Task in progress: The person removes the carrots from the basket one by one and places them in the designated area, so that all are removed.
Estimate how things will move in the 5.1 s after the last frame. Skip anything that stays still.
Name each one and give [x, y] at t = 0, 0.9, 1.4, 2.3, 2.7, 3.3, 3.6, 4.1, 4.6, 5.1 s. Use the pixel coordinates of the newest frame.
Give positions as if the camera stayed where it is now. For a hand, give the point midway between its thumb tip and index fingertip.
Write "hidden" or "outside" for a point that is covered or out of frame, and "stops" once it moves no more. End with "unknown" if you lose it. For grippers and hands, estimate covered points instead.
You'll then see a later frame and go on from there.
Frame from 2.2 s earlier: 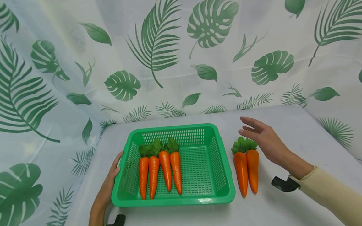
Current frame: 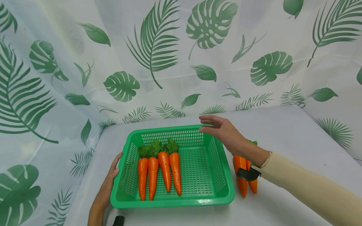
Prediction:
right hand: [206, 123] [191, 130] [182, 137] [177, 149] [177, 151] [176, 155] [177, 156] [176, 158] stops

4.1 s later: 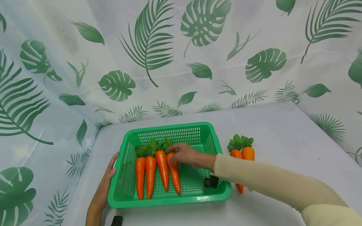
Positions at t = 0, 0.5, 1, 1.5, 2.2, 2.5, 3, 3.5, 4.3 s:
orange carrot with green leaves: [174, 169] [173, 169] [170, 170] [168, 170] [173, 165] [173, 164] [174, 162] [179, 158] [190, 153]
right hand: [174, 157] [172, 159] [173, 158] [171, 158] [175, 153] [175, 152] [176, 149] [181, 145] [191, 139]

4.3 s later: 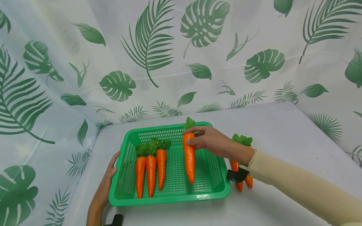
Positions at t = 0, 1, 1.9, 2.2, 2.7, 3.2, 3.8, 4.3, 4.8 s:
orange carrot with green leaves: [189, 152] [218, 141] [243, 151] [250, 152] [255, 154] [260, 155] [260, 158] [259, 159] [257, 159]
right hand: [190, 139] [218, 126] [241, 136] [247, 136] [253, 137] [259, 138] [259, 142] [259, 143] [256, 145]

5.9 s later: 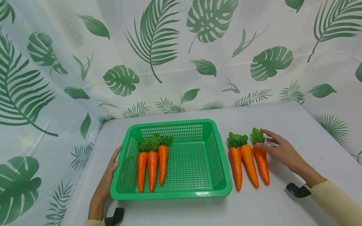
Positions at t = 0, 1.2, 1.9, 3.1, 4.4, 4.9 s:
right hand: [264, 137] [255, 118] [236, 112] [201, 120] [182, 126] [174, 133]

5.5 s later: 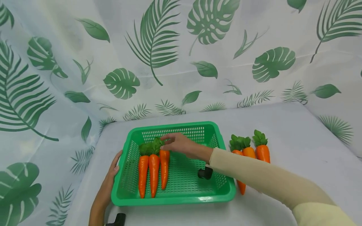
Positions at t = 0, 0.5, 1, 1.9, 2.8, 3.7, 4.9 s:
orange carrot with green leaves: [165, 165] [165, 165] [167, 165] [167, 166] [167, 165] [168, 158] [184, 150]
right hand: [166, 144] [167, 149] [166, 154] [167, 155] [168, 153] [169, 146] [186, 137]

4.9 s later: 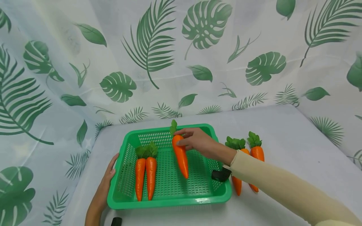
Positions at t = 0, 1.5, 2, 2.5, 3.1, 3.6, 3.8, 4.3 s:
orange carrot with green leaves: [180, 152] [218, 144] [234, 145] [247, 146] [262, 149] [271, 153] [274, 153] [278, 155]
right hand: [182, 139] [221, 128] [235, 130] [247, 131] [263, 133] [270, 137] [273, 137] [278, 140]

